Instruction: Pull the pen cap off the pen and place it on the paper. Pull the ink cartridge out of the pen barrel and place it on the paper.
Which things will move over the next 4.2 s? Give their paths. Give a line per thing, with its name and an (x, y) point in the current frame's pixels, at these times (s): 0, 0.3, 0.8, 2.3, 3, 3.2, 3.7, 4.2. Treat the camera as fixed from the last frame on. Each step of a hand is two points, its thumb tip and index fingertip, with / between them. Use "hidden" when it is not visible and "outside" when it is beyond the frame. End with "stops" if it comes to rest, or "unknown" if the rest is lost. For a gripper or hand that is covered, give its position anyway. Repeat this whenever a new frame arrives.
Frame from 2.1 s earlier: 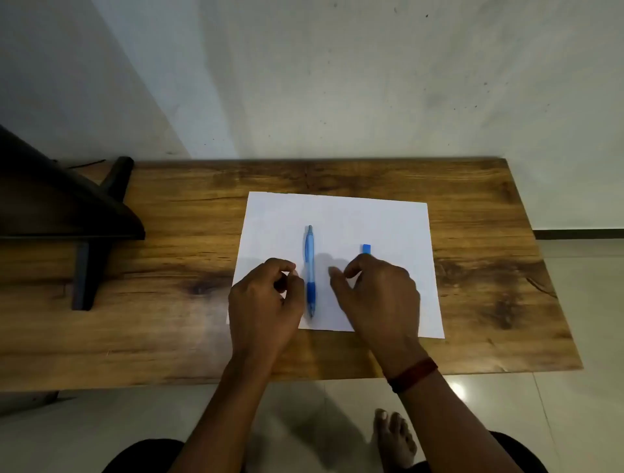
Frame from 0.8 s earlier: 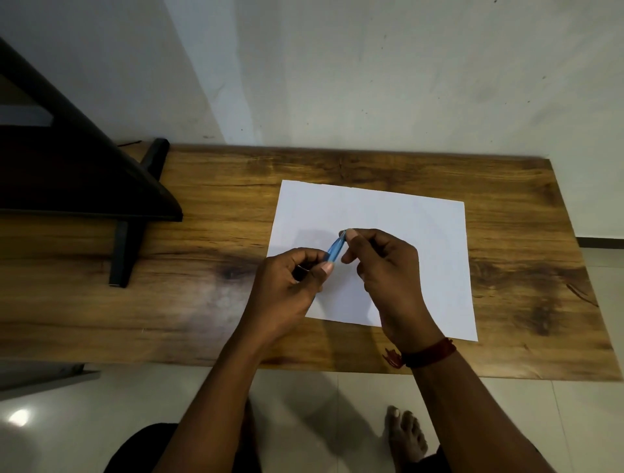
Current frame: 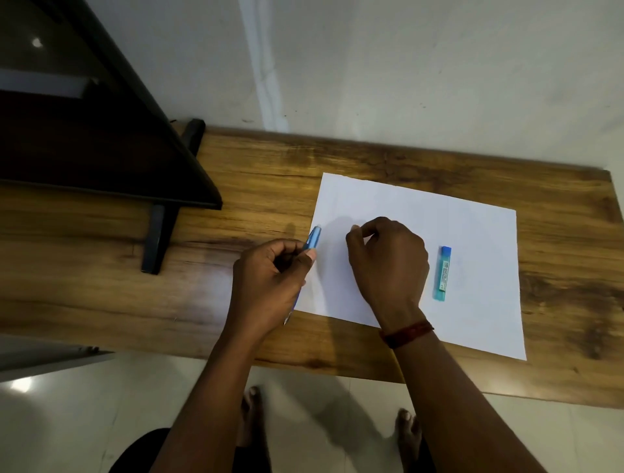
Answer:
blue mechanical pencil barrel: (304, 265) (302, 265) (341, 257) (356, 254) (349, 263) (331, 255) (313, 248) (306, 244)
left hand: (315, 249)/(314, 246) (314, 249)/(310, 250) (347, 256)/(348, 244) (359, 251)/(359, 239) (356, 261)/(349, 248) (339, 249)/(331, 239) (316, 240)/(316, 238) (309, 237)/(310, 234)
right hand: (359, 222)/(363, 231) (353, 220)/(361, 234) (381, 231)/(371, 237) (405, 236)/(396, 235) (373, 239)/(370, 236) (380, 233)/(377, 233) (354, 226)/(361, 229) (352, 222)/(356, 230)

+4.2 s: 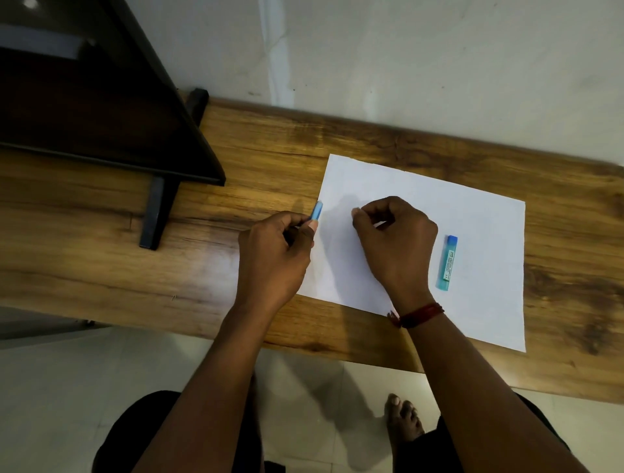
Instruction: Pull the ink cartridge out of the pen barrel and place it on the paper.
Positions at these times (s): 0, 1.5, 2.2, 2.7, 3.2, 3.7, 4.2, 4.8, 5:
blue mechanical pencil barrel: (311, 226) (328, 217) (278, 225) (299, 224) (307, 221) (336, 224) (401, 253) (410, 253) (415, 256)
small translucent blue pencil cap: hidden (352, 229) (311, 222) (338, 228) (363, 215) (373, 217) stops
left hand: (314, 218)/(315, 216) (345, 219)/(336, 194) (305, 216)/(292, 205) (332, 219)/(316, 206) (313, 212)/(319, 215) (337, 220)/(333, 206) (395, 236)/(391, 222) (342, 201)/(353, 213) (338, 203)/(347, 215)
right hand: (359, 205)/(362, 214) (361, 236)/(352, 222) (349, 236)/(353, 216) (355, 223)/(354, 211) (364, 212)/(371, 202) (393, 208)/(397, 206) (381, 263)/(380, 268) (384, 255)/(397, 264) (382, 252)/(406, 268)

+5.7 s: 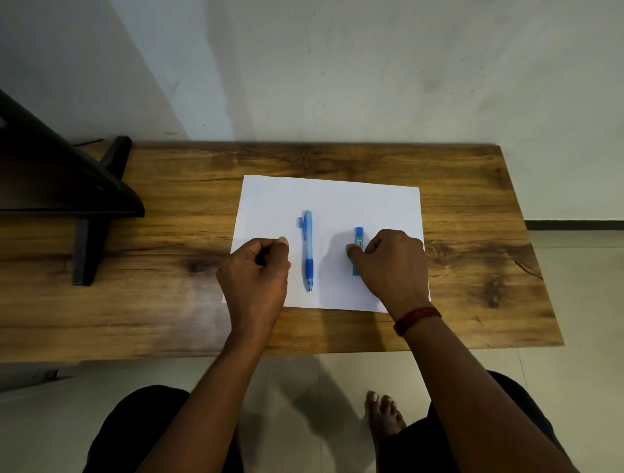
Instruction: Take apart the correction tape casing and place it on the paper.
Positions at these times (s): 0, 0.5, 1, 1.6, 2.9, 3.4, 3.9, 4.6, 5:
teal lead refill case: (358, 254) (343, 250) (306, 239) (317, 240) (298, 240) (283, 227) (262, 221) (251, 219) (257, 222)
blue square refill case lid: (359, 232) (338, 224) (309, 224) hidden hidden (364, 228) stops
left hand: (283, 236)/(290, 248) (318, 232)/(314, 230) (307, 237)/(312, 225) (315, 244)/(315, 233) (297, 243)/(298, 229) (279, 222)/(264, 200) (253, 212)/(240, 191) (241, 210)/(230, 199) (247, 212)/(236, 201)
right hand: (351, 240)/(368, 257) (334, 244)/(345, 253) (320, 230)/(315, 224) (324, 227)/(323, 224) (314, 227)/(314, 218) (307, 232)/(299, 229) (289, 240)/(277, 236) (321, 238)/(316, 225) (329, 239)/(328, 218)

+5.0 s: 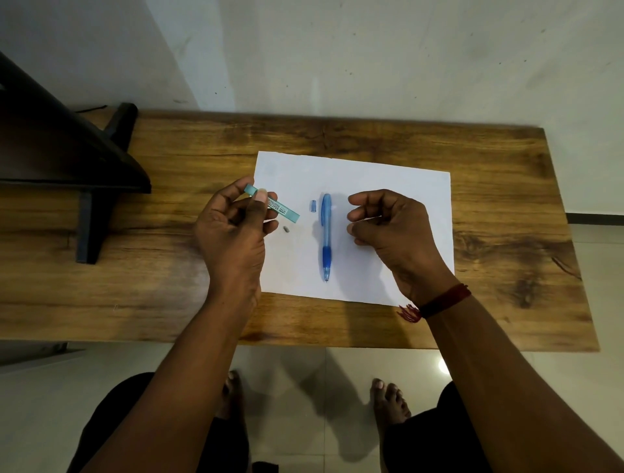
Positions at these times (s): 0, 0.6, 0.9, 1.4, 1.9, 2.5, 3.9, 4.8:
teal lead refill case: (273, 204) (270, 203) (271, 202) (278, 201) (309, 195) (319, 210) (299, 228) (348, 235)
blue square refill case lid: (392, 216) (392, 216) (392, 216) (392, 216) (392, 216) hidden (319, 216) (364, 218)
left hand: (262, 193)/(251, 180) (260, 191)/(249, 180) (261, 190)/(250, 179) (266, 192)/(257, 185) (306, 211)/(288, 212) (312, 223)/(320, 205) (295, 231)/(302, 213) (349, 241)/(335, 220)
right hand: (350, 226)/(351, 202) (342, 233)/(355, 195) (348, 229)/(362, 195) (353, 224)/(366, 194) (421, 210)/(419, 204) (393, 212)/(392, 208) (327, 214)/(321, 203) (351, 229)/(363, 216)

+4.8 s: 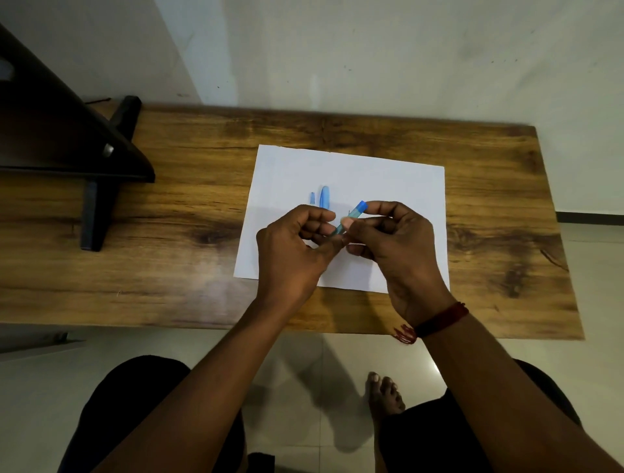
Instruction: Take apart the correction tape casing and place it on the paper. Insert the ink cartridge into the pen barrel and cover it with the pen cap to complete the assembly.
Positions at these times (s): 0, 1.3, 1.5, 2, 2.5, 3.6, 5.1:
blue mechanical pencil barrel: (325, 199) (325, 199) (325, 199) (325, 199) (317, 220) (314, 229) (305, 224)
teal lead refill case: (345, 223) hidden hidden hidden hidden (382, 236) (382, 236)
thin dark pencil lead: (347, 215) (347, 215) (347, 215) (347, 214) (348, 215) (356, 194) hidden
left hand: (347, 229)/(333, 210) (336, 225)/(317, 232) (335, 226)/(317, 230) (339, 227)/(320, 229) (339, 228)/(320, 236) (320, 246)/(313, 246) (314, 239)/(306, 239)
right hand: (348, 218)/(360, 206) (346, 224)/(354, 206) (347, 223)/(353, 206) (347, 223)/(353, 207) (347, 219)/(355, 211) (365, 183)/(364, 177) (357, 171)/(343, 180)

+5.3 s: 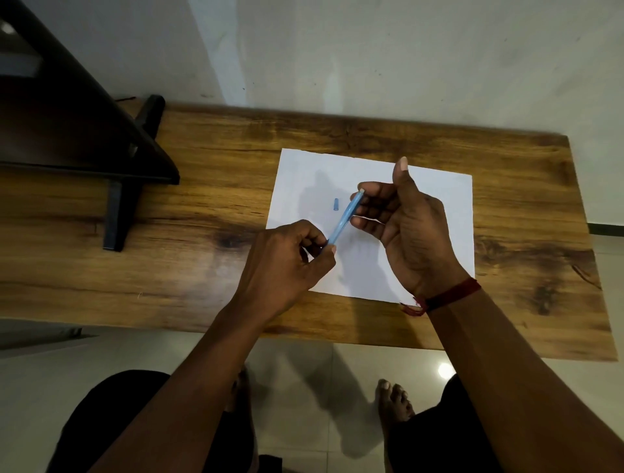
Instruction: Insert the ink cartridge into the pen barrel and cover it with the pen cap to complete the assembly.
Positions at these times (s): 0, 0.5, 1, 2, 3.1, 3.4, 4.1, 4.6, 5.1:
blue mechanical pencil barrel: (335, 235) (279, 215) (284, 208) (324, 215) (307, 229) (282, 218) (304, 226) (316, 224) (323, 223)
small translucent blue pencil cap: (335, 204) (335, 204) (335, 204) (335, 204) (335, 204) (335, 204) (355, 182) (356, 188) (361, 188)
tiny gray eraser plug: (310, 226) (310, 226) (326, 213) (366, 183) (319, 180) (307, 179) (336, 190) hidden hidden
left hand: (334, 245)/(325, 242) (287, 218)/(281, 211) (285, 218)/(286, 204) (321, 222)/(322, 205) (305, 237)/(307, 218) (280, 227)/(286, 213) (306, 232)/(306, 215) (317, 230)/(319, 213) (323, 228)/(324, 212)
right hand: (396, 167)/(359, 189) (328, 200)/(328, 200) (314, 215)/(312, 214) (371, 187)/(364, 177) (349, 195)/(341, 184) (344, 194)/(345, 187) (357, 186)/(358, 173) (365, 185)/(358, 179) (382, 168)/(361, 180)

